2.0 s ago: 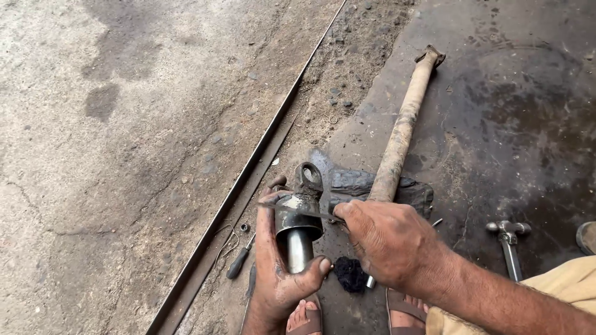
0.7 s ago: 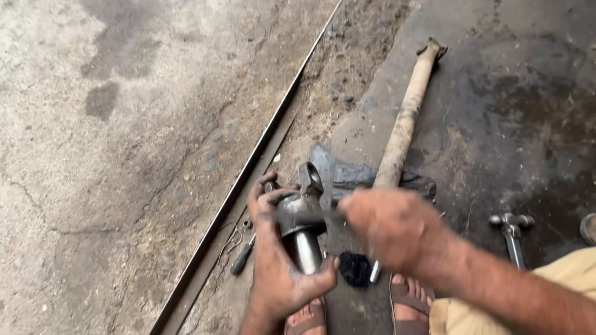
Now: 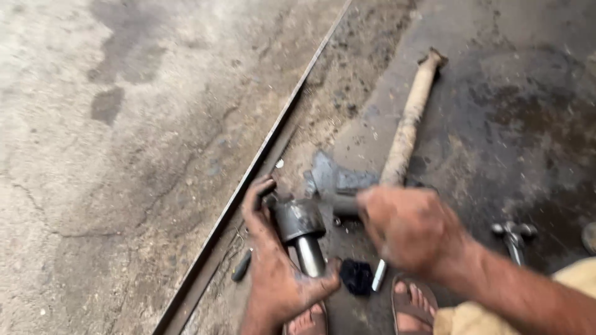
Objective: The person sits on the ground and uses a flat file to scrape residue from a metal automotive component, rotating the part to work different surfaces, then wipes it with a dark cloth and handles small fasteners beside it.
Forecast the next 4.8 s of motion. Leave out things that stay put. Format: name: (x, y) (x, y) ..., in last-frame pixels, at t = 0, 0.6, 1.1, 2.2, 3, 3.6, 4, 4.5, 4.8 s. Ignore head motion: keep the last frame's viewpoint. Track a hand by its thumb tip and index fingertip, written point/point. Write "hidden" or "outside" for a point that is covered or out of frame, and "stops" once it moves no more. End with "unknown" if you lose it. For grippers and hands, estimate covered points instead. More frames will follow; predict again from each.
metal driveshaft slip yoke: (299, 221) (297, 226) (300, 218) (300, 230) (302, 219) (299, 213) (303, 215) (343, 228) (331, 218)
flat dark file blade: (346, 200) (347, 210) (347, 204) (345, 220) (338, 201) (340, 186) (351, 180) (357, 180) (364, 170)
left hand: (340, 256)/(269, 175) (329, 258)/(262, 176) (331, 254)/(254, 180) (321, 258)/(255, 185) (329, 259)/(251, 179) (323, 255)/(243, 184) (329, 258)/(251, 188) (374, 276)/(331, 191) (348, 265)/(299, 178)
right hand: (368, 216)/(374, 222) (362, 225)/(363, 216) (362, 217)/(369, 222) (355, 225)/(357, 214) (356, 214)/(364, 221) (357, 221)/(367, 225) (360, 211)/(363, 209) (344, 185)/(336, 198) (355, 172)/(339, 185)

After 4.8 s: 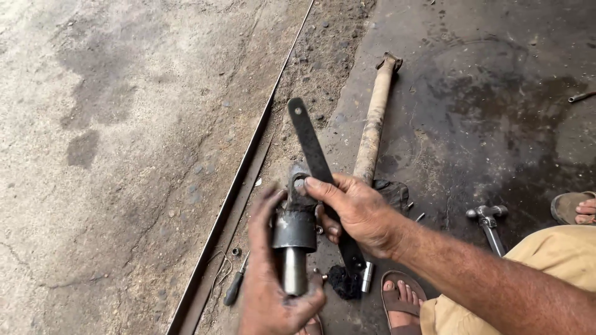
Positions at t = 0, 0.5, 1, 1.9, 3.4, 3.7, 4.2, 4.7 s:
metal driveshaft slip yoke: (295, 229) (274, 224) (272, 224) (275, 234) (278, 228) (278, 230) (272, 223) (269, 218)
flat dark file blade: (323, 179) (310, 224) (300, 236) (310, 228) (303, 227) (303, 230) (298, 238) (304, 197)
left hand: (316, 272)/(255, 195) (290, 266)/(259, 209) (294, 271)/(253, 211) (292, 275)/(253, 213) (302, 269)/(247, 211) (309, 274)/(258, 210) (294, 271)/(257, 211) (300, 265)/(243, 205)
right hand: (314, 182)/(302, 196) (324, 227)/(316, 214) (333, 239)/(317, 221) (324, 222)/(335, 236) (327, 223)/(329, 228) (323, 231)/(328, 234) (318, 221)/(326, 224) (328, 213)/(337, 225)

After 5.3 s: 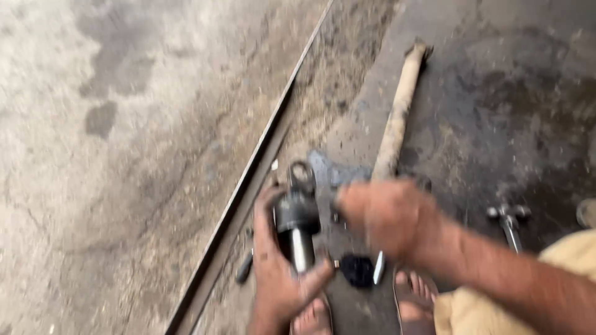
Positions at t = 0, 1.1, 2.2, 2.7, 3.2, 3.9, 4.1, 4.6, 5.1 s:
metal driveshaft slip yoke: (297, 214) (296, 217) (291, 210) (285, 212) (296, 216) (319, 219) (316, 216) (297, 217) (300, 226)
flat dark file blade: (331, 197) (330, 206) (319, 193) (323, 210) (336, 203) (345, 172) (347, 174) (330, 205) (326, 217)
left hand: (335, 260)/(276, 189) (322, 252)/(263, 186) (310, 246)/(262, 193) (307, 245)/(245, 192) (325, 255)/(247, 190) (342, 260)/(284, 181) (341, 233)/(266, 185) (270, 200)/(290, 195) (265, 204)/(292, 202)
right hand: (346, 222)/(355, 222) (345, 209)/(356, 219) (341, 194)/(340, 194) (340, 214)/(336, 202) (351, 214)/(357, 216) (331, 170)/(331, 173) (327, 181)/(322, 185) (349, 199)/(340, 189) (348, 217)/(340, 211)

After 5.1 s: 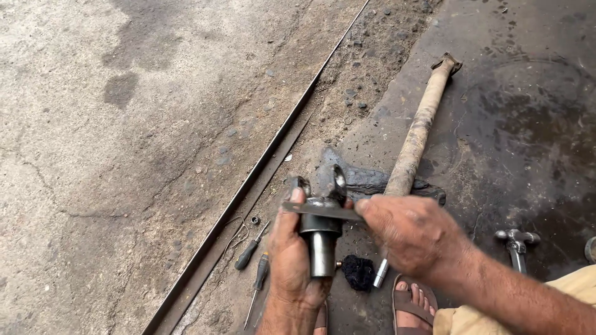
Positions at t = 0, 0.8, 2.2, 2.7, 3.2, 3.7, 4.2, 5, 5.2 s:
metal driveshaft slip yoke: (321, 221) (318, 220) (318, 224) (308, 226) (314, 230) (318, 232) (313, 229) (316, 228) (319, 235)
flat dark file blade: (348, 215) (351, 209) (351, 208) (355, 199) (353, 209) (339, 252) (337, 247) (341, 259) (352, 224)
left hand: (289, 195)/(315, 197) (290, 192)/(296, 194) (284, 196)/(291, 195) (272, 194)/(298, 198) (280, 198)/(288, 190) (279, 191)/(289, 188) (282, 194)/(283, 187) (284, 194)/(283, 188) (289, 197)/(286, 190)
right hand: (371, 218)/(364, 211) (372, 213)/(379, 226) (373, 220)/(376, 230) (373, 221)/(377, 228) (370, 217)/(383, 233) (370, 220)/(373, 228) (365, 229)/(369, 235) (363, 233)/(372, 244) (366, 221)/(381, 236)

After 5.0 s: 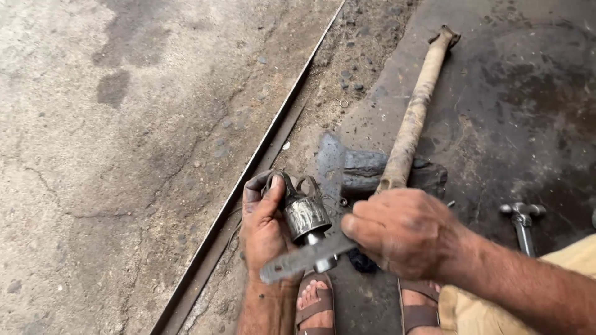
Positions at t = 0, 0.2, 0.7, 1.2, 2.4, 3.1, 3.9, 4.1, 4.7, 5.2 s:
metal driveshaft slip yoke: (306, 217) (309, 224) (311, 222) (315, 219) (308, 217) (300, 223) (298, 224) (302, 230) (296, 222) (301, 222)
flat dark file blade: (332, 247) (343, 210) (334, 237) (328, 201) (341, 206) (334, 191) (327, 191) (330, 200) (334, 190) (332, 187)
left hand: (272, 185)/(270, 179) (276, 187)/(273, 181) (276, 186)/(274, 179) (284, 182)/(282, 175) (276, 183)/(280, 172) (261, 187)/(288, 173) (259, 191)/(280, 181) (262, 190)/(285, 180) (266, 190)/(288, 180) (268, 192)/(286, 184)
right hand: (352, 220)/(363, 230) (357, 207)/(373, 220) (358, 206)/(371, 218) (333, 209)/(348, 210) (358, 209)/(351, 201) (338, 206)/(342, 202) (332, 211)/(334, 184) (340, 212)/(339, 200) (336, 204)/(340, 202) (331, 204)/(335, 192)

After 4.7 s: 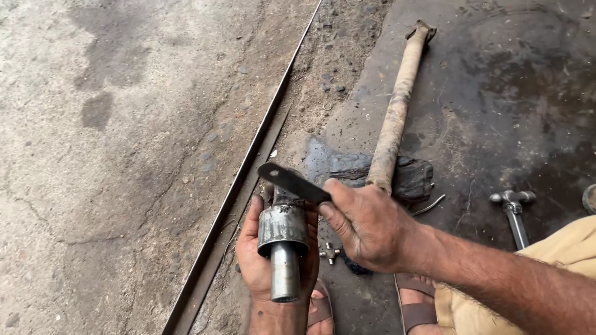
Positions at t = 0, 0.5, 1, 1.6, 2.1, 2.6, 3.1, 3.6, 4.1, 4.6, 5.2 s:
metal driveshaft slip yoke: (283, 230) (287, 230) (292, 231) (289, 230) (290, 234) (292, 233) (288, 240) (283, 252) (305, 242) (304, 198) (307, 209)
flat dark file blade: (319, 195) (316, 193) (312, 200) (319, 192) (313, 208) (315, 197) (322, 173) (330, 170) (337, 211) (330, 176) (337, 161)
left hand: (251, 200)/(273, 188) (253, 202)/(269, 193) (270, 205)/(285, 199) (261, 204)/(272, 202) (263, 210)/(278, 200) (261, 211)/(265, 208) (260, 221)/(262, 216) (253, 232)/(262, 227) (296, 216)/(278, 205) (334, 213)/(299, 173) (331, 224)/(300, 193)
right hand: (321, 210)/(326, 207) (316, 210)/(320, 197) (322, 221)/(320, 193) (325, 207)/(328, 209) (325, 219)/(321, 215) (323, 209)/(326, 206) (330, 196)/(336, 194) (333, 191)/(342, 204) (325, 204)/(325, 200) (344, 186)/(334, 179) (340, 173)/(351, 174)

